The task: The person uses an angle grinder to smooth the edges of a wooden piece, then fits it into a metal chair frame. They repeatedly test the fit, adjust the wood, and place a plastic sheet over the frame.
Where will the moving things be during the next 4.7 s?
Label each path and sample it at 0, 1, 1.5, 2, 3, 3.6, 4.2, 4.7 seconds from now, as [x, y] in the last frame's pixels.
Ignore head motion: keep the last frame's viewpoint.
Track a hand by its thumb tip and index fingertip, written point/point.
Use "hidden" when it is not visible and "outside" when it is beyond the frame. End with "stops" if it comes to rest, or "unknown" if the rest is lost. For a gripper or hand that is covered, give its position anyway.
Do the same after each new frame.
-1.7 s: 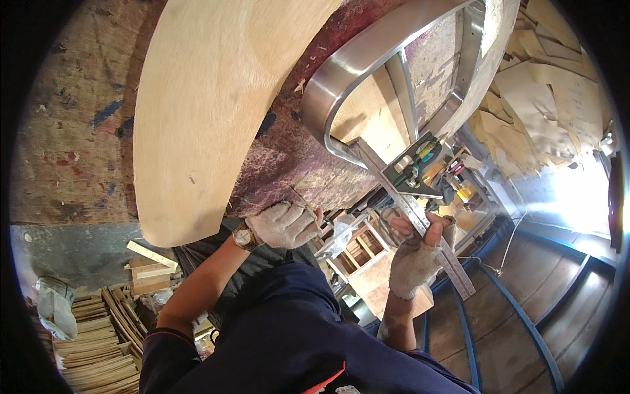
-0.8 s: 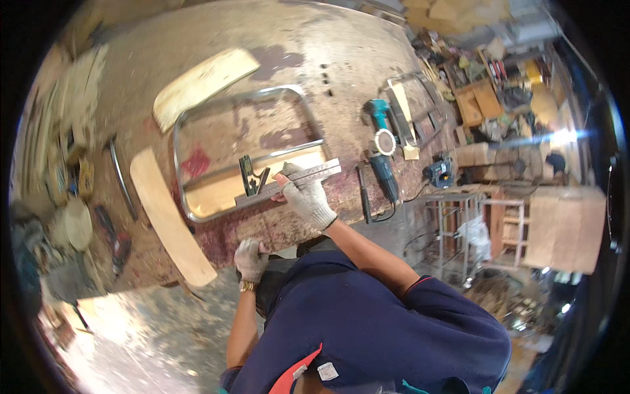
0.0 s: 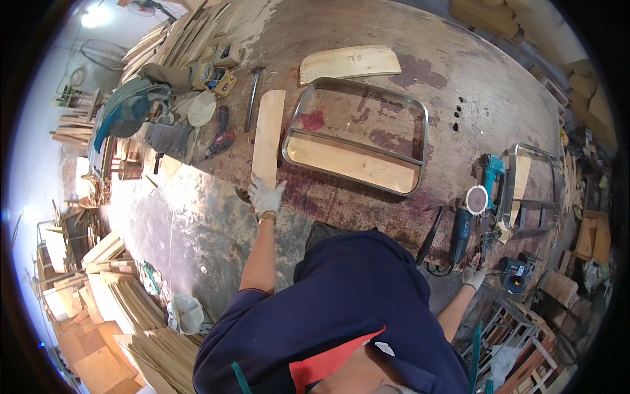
steel chair frame with crossbar: [356, 138] [361, 138] [352, 131] [344, 130] [353, 135] [363, 144] [358, 155] [396, 330]
rounded plywood insert panel: [351, 164] [353, 165] [341, 160] [335, 156] [244, 131] [261, 138] stops
left hand: [285, 183]/[255, 177] [293, 149]/[286, 141] [274, 134]/[293, 133] [280, 131]/[299, 127] [219, 187]/[222, 185] [336, 150]/[333, 132] [349, 151]/[345, 142] [388, 298]/[384, 293]
right hand: [487, 264]/[482, 254] [415, 187]/[424, 190] [391, 176]/[413, 167] [331, 172]/[322, 136] [310, 196]/[298, 169] [371, 244]/[384, 231] [348, 294]/[365, 293] [354, 325]/[369, 321]

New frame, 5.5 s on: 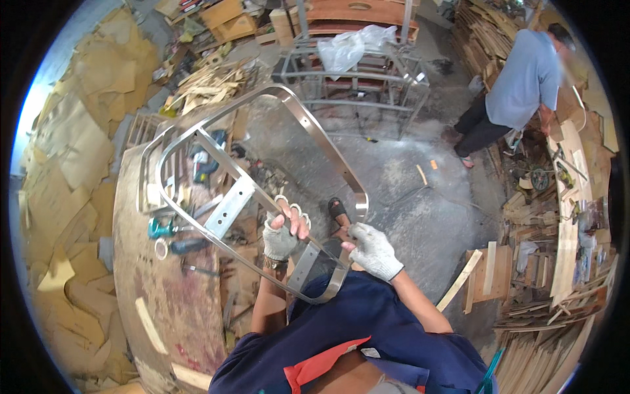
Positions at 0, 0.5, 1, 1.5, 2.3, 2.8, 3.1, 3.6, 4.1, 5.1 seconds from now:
steel chair frame with crossbar: [261, 192] [339, 56] [384, 52] [394, 47] [349, 26] [272, 46] [259, 26] [248, 33] [212, 52] [160, 207]
clear plastic bag: [340, 53] [340, 53] [340, 53] [339, 65] [203, 100] [153, 121] [147, 108] [163, 106] [146, 172] [219, 360]
left hand: [276, 213]/[284, 212] [344, 85]/[344, 84] [323, 60]/[324, 65] [320, 59]/[320, 57] [192, 75]/[195, 79] [157, 99]/[158, 98] [167, 94]/[171, 86] [135, 101]/[134, 101] [102, 148]/[102, 152] [184, 393]/[176, 391]
right hand: [344, 246]/[347, 230] [377, 131]/[385, 117] [417, 108]/[421, 109] [425, 97]/[428, 97] [393, 73]/[394, 72] [327, 52]/[323, 56] [274, 66]/[277, 71] [283, 77]/[294, 80] [271, 99]/[290, 96] [235, 211]/[255, 203]

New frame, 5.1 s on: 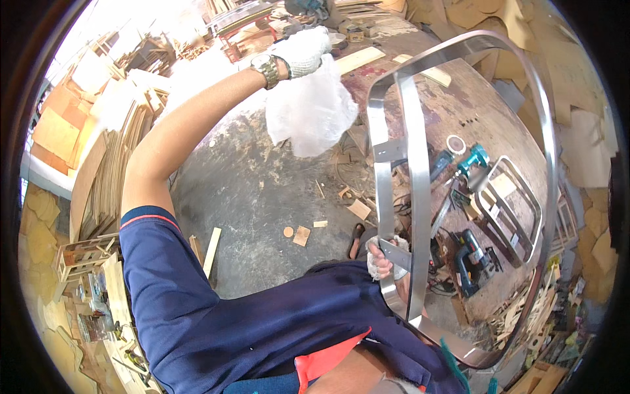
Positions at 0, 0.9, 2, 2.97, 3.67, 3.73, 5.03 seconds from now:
steel chair frame with crossbar: [458, 192] [390, 79] [338, 64] [346, 72] [403, 72] [408, 68] [398, 80]
clear plastic bag: [310, 108] [289, 40] outside [323, 11] [410, 11] [414, 10] [417, 76]
left hand: [315, 53]/[324, 47] [343, 2]/[338, 3] [333, 9]/[334, 11] [332, 27]/[332, 25] [386, 22]/[385, 14] [388, 22]/[386, 13] [419, 59]/[421, 60]
right hand: [397, 238]/[382, 257] [357, 124]/[351, 138] [368, 90]/[369, 92] [379, 114]/[376, 115] [405, 41]/[449, 49] [410, 33]/[452, 43] [440, 115]/[449, 112]

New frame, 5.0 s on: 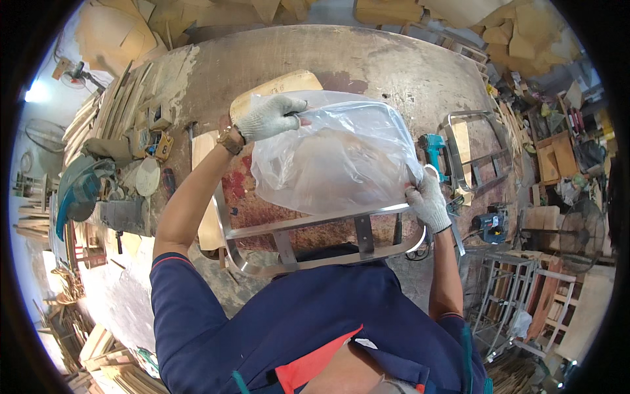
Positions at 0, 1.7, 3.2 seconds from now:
steel chair frame with crossbar: [320, 192] [320, 223] [313, 181]
clear plastic bag: [330, 156] [301, 205] [306, 170]
left hand: [304, 127]/[303, 120] [245, 273]/[243, 270] [231, 224]/[227, 218]
right hand: [411, 188]/[408, 165] [383, 186]/[378, 190] [397, 182]/[398, 183]

